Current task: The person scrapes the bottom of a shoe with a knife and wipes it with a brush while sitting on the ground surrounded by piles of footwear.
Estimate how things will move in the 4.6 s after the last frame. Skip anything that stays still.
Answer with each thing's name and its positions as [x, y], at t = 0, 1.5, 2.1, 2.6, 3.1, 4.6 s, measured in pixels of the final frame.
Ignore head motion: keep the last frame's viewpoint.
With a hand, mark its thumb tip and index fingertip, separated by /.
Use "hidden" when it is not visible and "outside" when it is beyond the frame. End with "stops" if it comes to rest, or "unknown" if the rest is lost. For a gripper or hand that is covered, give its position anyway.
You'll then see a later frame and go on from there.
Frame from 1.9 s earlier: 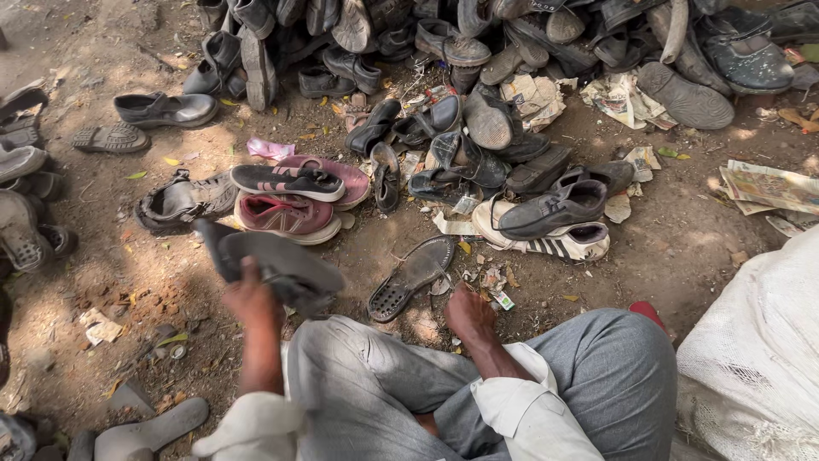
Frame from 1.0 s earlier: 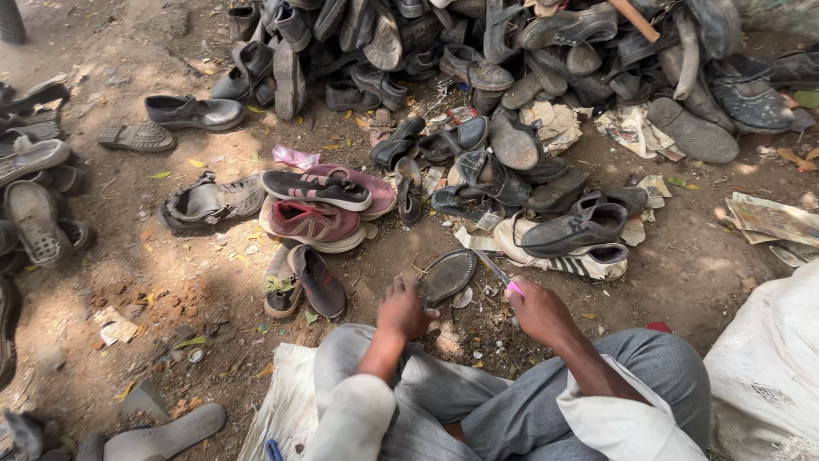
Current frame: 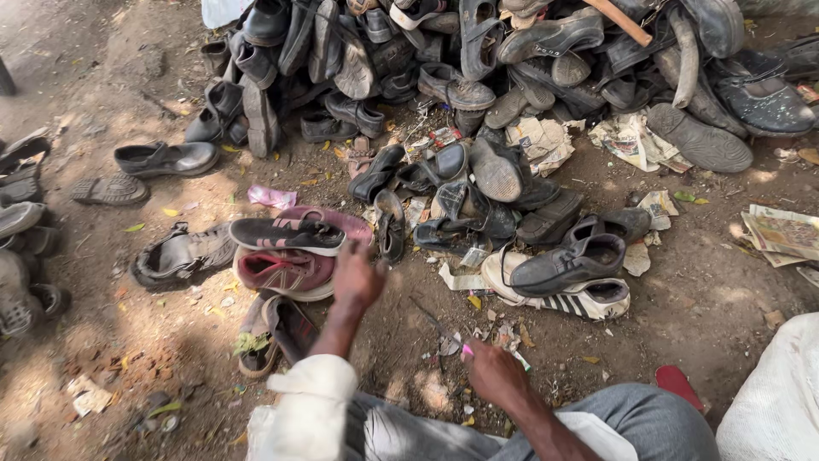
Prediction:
knife with pink handle: [458, 344] [419, 326] [433, 357] [417, 325] [439, 356] [421, 363]
small black strap shoe: [389, 225] [433, 300] [437, 306] [445, 309] [446, 313] [455, 319]
left hand: [384, 265]/[372, 249] [409, 335]/[405, 330] [403, 330]/[405, 330] [411, 338]/[410, 337] [407, 338]/[409, 340] [420, 331]/[417, 330]
right hand: [466, 355]/[468, 357] [432, 341]/[436, 341] [445, 378]/[448, 376] [431, 347]/[433, 346] [449, 380]/[449, 373] [419, 374]/[417, 395]

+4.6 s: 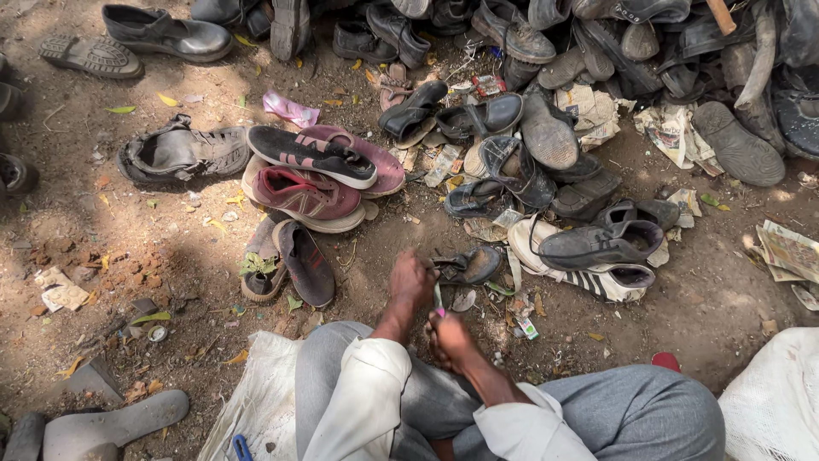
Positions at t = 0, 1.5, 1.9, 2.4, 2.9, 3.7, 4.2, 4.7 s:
knife with pink handle: [438, 302] [470, 311] [458, 326] [454, 308] [456, 315] [463, 289] [444, 315] [444, 306]
small black strap shoe: [466, 268] [464, 256] [461, 256] [463, 252] [463, 252] [419, 272] [425, 274] [432, 271]
left hand: [437, 272]/[433, 271] [477, 282]/[473, 284] [477, 279]/[475, 279] [479, 268]/[480, 272] [462, 288]/[472, 283] [459, 258]/[456, 258] [451, 249]/[446, 256] [440, 243]/[442, 250]
right hand: [434, 312]/[430, 331] [464, 318]/[458, 334] [451, 330]/[449, 346] [446, 312]/[441, 329] [448, 327]/[445, 339] [465, 303]/[458, 307] [441, 320]/[439, 335] [443, 316]/[439, 335]

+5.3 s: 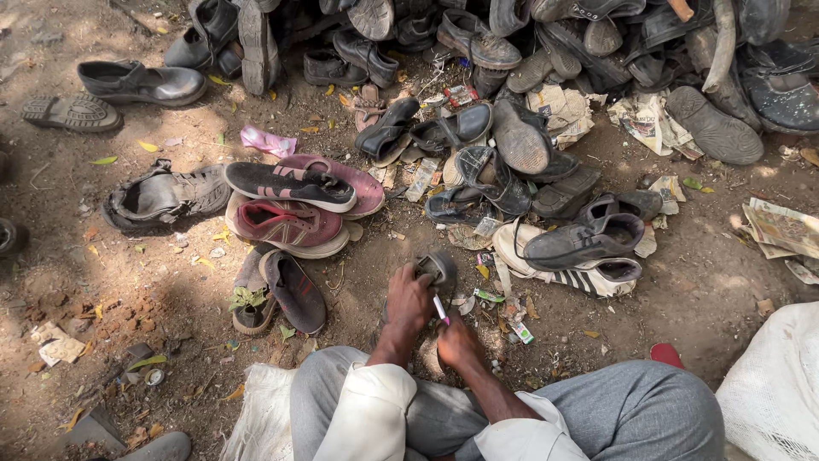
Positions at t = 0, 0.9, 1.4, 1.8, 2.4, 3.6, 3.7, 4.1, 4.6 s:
knife with pink handle: [442, 311] [431, 297] [430, 313] [423, 326] [425, 342] [510, 288] [502, 302] [463, 310] [458, 315]
small black strap shoe: [434, 279] [417, 265] [416, 269] [410, 269] [404, 272] [426, 295] [423, 287] [418, 268] [413, 270]
left hand: [431, 287]/[429, 279] [427, 271]/[419, 264] [425, 271]/[417, 266] [420, 273]/[413, 266] [405, 263]/[403, 265] [449, 319]/[441, 297] [437, 318]/[433, 294] [441, 293]/[444, 282] [444, 280]/[437, 273]
right hand: [444, 323]/[449, 319] [434, 308]/[438, 309] [430, 324]/[424, 333] [422, 337]/[429, 358] [424, 351]/[420, 364] [515, 302]/[511, 304] [506, 315]/[507, 314] [478, 327]/[478, 331] [461, 325]/[467, 326]

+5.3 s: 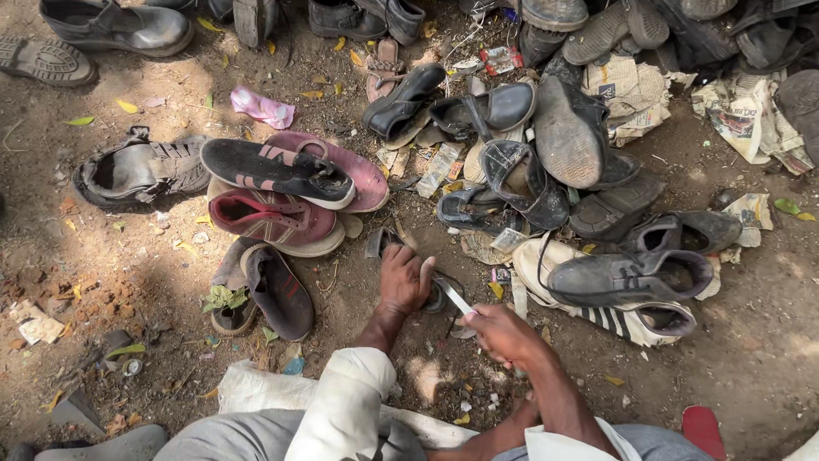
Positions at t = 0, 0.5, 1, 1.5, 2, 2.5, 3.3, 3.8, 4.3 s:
knife with pink handle: [461, 303] [450, 302] [445, 328] [451, 323] [454, 286] [445, 292] [417, 293] [417, 287] [427, 288]
left hand: [432, 258]/[422, 268] [432, 257]/[422, 267] [439, 254]/[429, 264] [432, 241]/[425, 250] [433, 260]/[426, 242] [431, 249]/[425, 240] [417, 231]/[413, 239] [432, 252]/[405, 249] [429, 240]/[396, 235]
right hand: [469, 318]/[466, 330] [454, 309]/[458, 324] [448, 343]/[447, 360] [445, 331]/[448, 341] [451, 294]/[451, 308] [440, 300]/[442, 308] [412, 301]/[407, 318] [418, 299]/[418, 313] [428, 294]/[427, 308]

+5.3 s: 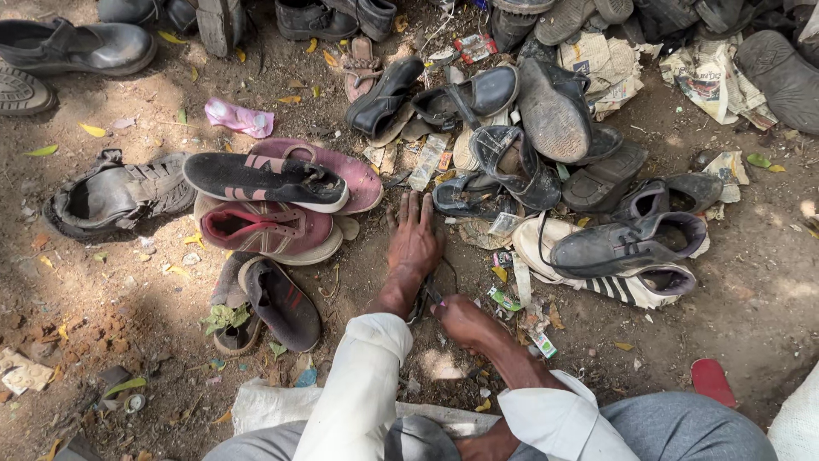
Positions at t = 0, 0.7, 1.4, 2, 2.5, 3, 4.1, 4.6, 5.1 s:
knife with pink handle: [436, 300] [490, 321] [441, 288] [436, 292] [431, 294] [438, 281] [497, 298] [471, 303] [465, 312]
small black strap shoe: [416, 275] [412, 279] [403, 269] [408, 261] [402, 258] [408, 269] [404, 269] hidden hidden
black shoe upper piece: hidden hidden [313, 273] [357, 278] [351, 275] [352, 246] hidden hidden hidden
left hand: [440, 221]/[426, 191] [410, 227]/[403, 228] [331, 276]/[319, 274] [411, 293]/[402, 283] [406, 286]/[395, 265] [341, 259]/[341, 241] [428, 297]/[400, 287] outside [507, 171]/[513, 158]
right hand: [437, 308]/[443, 326] [501, 341]/[507, 346] [451, 305]/[452, 303] [444, 310]/[445, 317] [445, 312]/[435, 300] [471, 304]/[458, 291] [509, 315]/[507, 290] [489, 320]/[485, 299] [490, 326]/[477, 307]

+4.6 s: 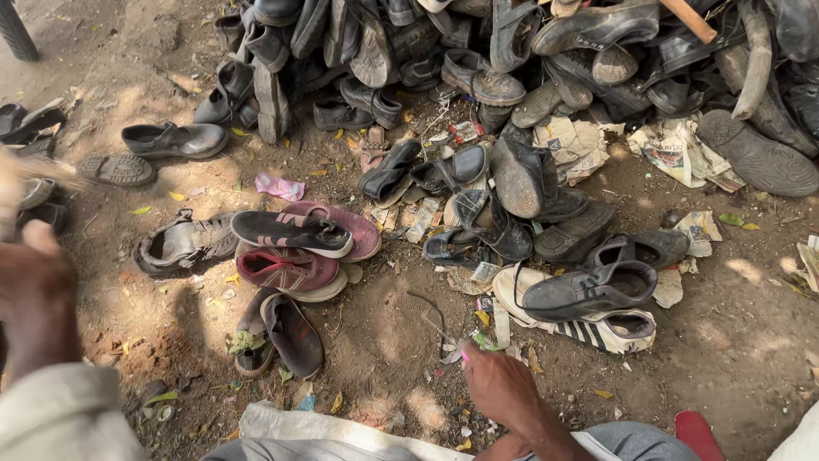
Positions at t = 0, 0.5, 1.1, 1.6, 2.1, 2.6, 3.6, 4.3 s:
knife with pink handle: [454, 347] [451, 357] [455, 338] [458, 324] [432, 289] [421, 272] [430, 313] [431, 312]
dusty black lace-up shoe: [490, 223] [491, 217] [434, 284] [426, 287] [429, 287] [420, 288] stops
left hand: [103, 219]/[75, 224] [487, 232]/[493, 222] [429, 318]/[428, 294] [414, 322]/[413, 315] [421, 329]/[423, 327] [413, 319]/[413, 315] [422, 325]/[420, 322] [425, 322]/[422, 321]
right hand: [468, 363]/[468, 345] [473, 371]/[463, 354] [474, 389]/[473, 385] [481, 347]/[477, 340] [436, 296]/[434, 285] [434, 286]/[434, 269] [446, 341]/[450, 331] [441, 335]/[446, 332]

